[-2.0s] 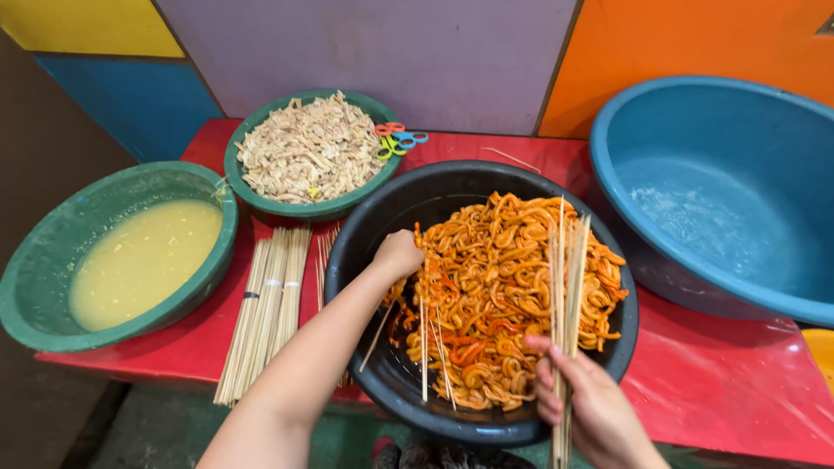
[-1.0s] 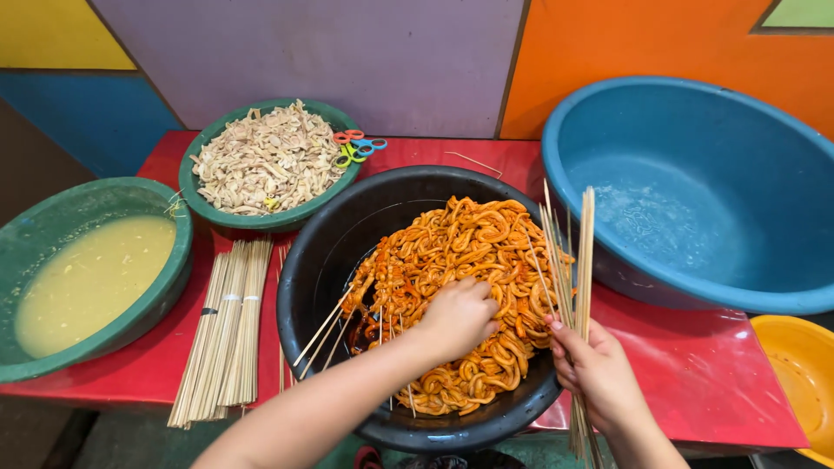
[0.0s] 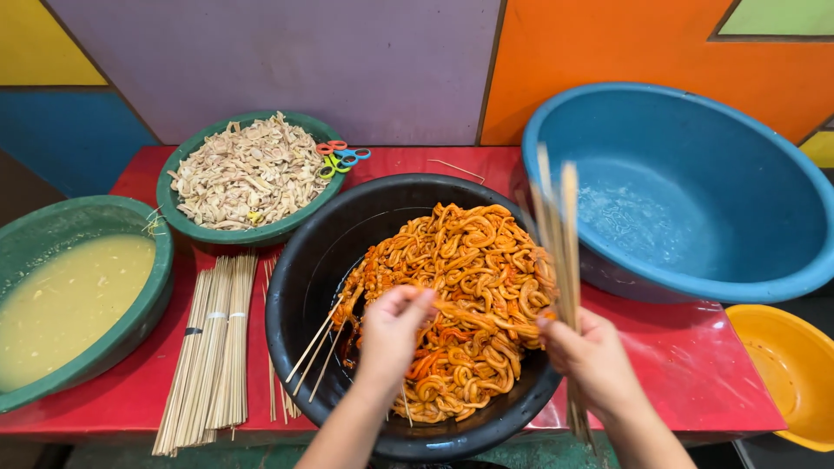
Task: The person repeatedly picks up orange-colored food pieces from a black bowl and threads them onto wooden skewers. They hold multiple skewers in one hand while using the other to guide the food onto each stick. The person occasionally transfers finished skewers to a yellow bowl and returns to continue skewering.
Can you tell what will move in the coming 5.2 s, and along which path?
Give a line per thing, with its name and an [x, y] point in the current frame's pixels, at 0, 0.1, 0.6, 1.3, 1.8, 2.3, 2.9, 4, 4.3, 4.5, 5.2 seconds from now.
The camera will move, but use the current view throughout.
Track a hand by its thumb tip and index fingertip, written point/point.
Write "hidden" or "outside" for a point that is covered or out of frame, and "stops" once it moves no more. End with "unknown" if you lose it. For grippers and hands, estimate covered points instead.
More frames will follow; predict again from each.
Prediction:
bundle of wooden skewers: [567, 297] [581, 301] [547, 320] [516, 325] [526, 325] [529, 310] [545, 314] [560, 311] [552, 305] stops
orange marinated food strand: [485, 319] [482, 317] [504, 343] [477, 321] [481, 322] [492, 319] [484, 323] [493, 322] [504, 316] stops
left hand: [427, 295]/[432, 300] [409, 290]/[413, 296] [499, 358]/[490, 337] [436, 283]/[446, 277] [436, 281]/[442, 270] [459, 316]/[465, 298] [463, 312]/[472, 304] [470, 305]/[480, 301] [474, 290]/[470, 283] [463, 290]/[469, 280] [458, 303]/[467, 294]
right hand: [544, 320]/[545, 328] [559, 322]/[557, 328] [522, 334]/[520, 349] [516, 371]/[509, 360] [526, 376]/[523, 364] [520, 350]/[513, 343] [542, 351]/[538, 349] [556, 346]/[550, 337] [545, 339]/[539, 329] [545, 344]/[539, 335] [546, 345]/[543, 338]

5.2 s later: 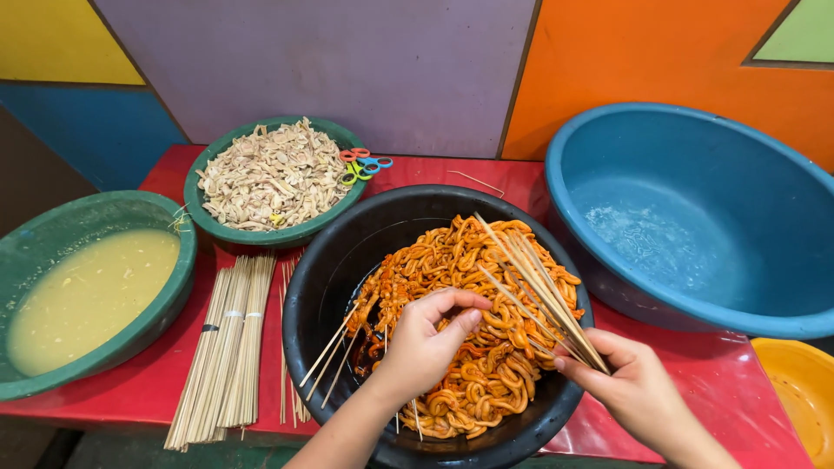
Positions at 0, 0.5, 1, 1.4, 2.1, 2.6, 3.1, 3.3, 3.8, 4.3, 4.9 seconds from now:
bundle of wooden skewers: [567, 326] [557, 327] [550, 323] [569, 328] [564, 331] [570, 327] [563, 327] [566, 329] [535, 330] [559, 329] [602, 348]
orange marinated food strand: [516, 331] [507, 329] [520, 335] [522, 341] [522, 336] [526, 338] [522, 334] [524, 334] [502, 328] [524, 324] [562, 333]
left hand: [476, 317]/[484, 308] [480, 307]/[477, 299] [495, 333]/[502, 319] [477, 316]/[489, 312] [482, 325]/[489, 308] [476, 320]/[488, 314] [478, 307]/[483, 298] [475, 314]/[482, 301] [480, 309]/[483, 308] [509, 317]/[514, 317] [505, 363]/[506, 355]
right hand: [562, 365]/[559, 358] [552, 362]/[550, 360] [542, 358]/[539, 352] [563, 367]/[558, 359] [552, 367]/[549, 359] [566, 367]/[562, 359] [558, 364]/[555, 359] [554, 364]/[555, 360] [535, 370]/[529, 356] [542, 346]/[538, 352] [580, 368]/[570, 363]

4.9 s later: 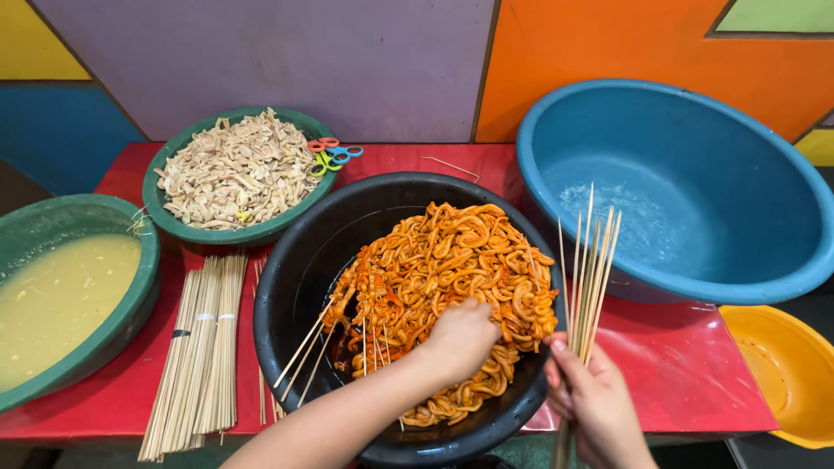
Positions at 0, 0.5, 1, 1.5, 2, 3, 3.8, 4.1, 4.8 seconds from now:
bundle of wooden skewers: [580, 328] [542, 318] [525, 305] [594, 307] [541, 307] [530, 331] [550, 326] [549, 329] [540, 327]
orange marinated food strand: [541, 317] [510, 306] [495, 301] [565, 283] [508, 302] [504, 348] [523, 342] [527, 349] [512, 336]
orange marinated food strand: [490, 317] [499, 352] [490, 328] [496, 327] [492, 339] [470, 317] [476, 316] [476, 325] [479, 312]
left hand: [486, 349]/[487, 341] [503, 372]/[500, 360] [489, 336]/[492, 331] [446, 312]/[446, 314] [502, 353]/[497, 337] [439, 291]/[447, 279] [440, 306]/[446, 296] [457, 314]/[465, 306] [456, 321]/[460, 299]
right hand: [559, 350]/[549, 346] [523, 346]/[522, 357] [504, 345]/[503, 335] [563, 327]/[563, 330] [522, 343]/[512, 341] [531, 377]/[523, 362] [559, 370]/[546, 357] [564, 369]/[553, 360] [542, 367]/[533, 355]

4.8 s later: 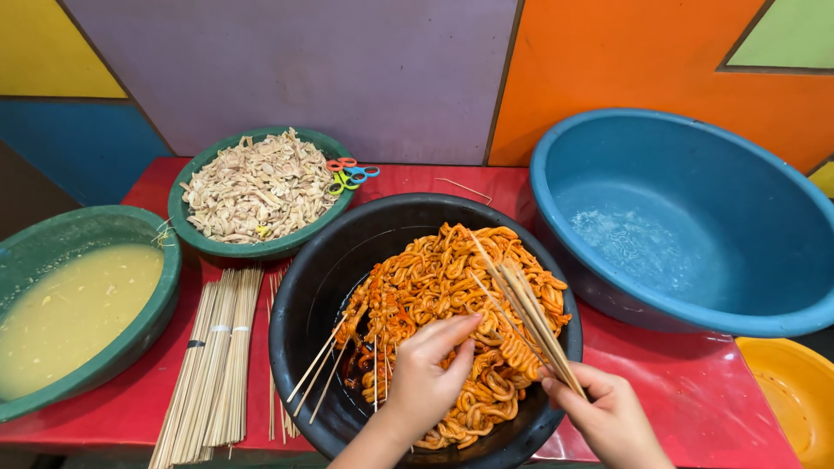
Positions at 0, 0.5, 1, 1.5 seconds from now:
bundle of wooden skewers: [550, 349] [563, 352] [552, 354] [569, 347]
orange marinated food strand: [521, 357] [541, 370] [527, 367] [539, 360]
left hand: [468, 339]/[473, 317] [463, 329]/[475, 323] [458, 318]/[462, 308] [470, 338]/[473, 322]
right hand: [551, 389]/[542, 377] [581, 395]/[568, 382] [559, 396]/[550, 385] [567, 389]/[558, 379]

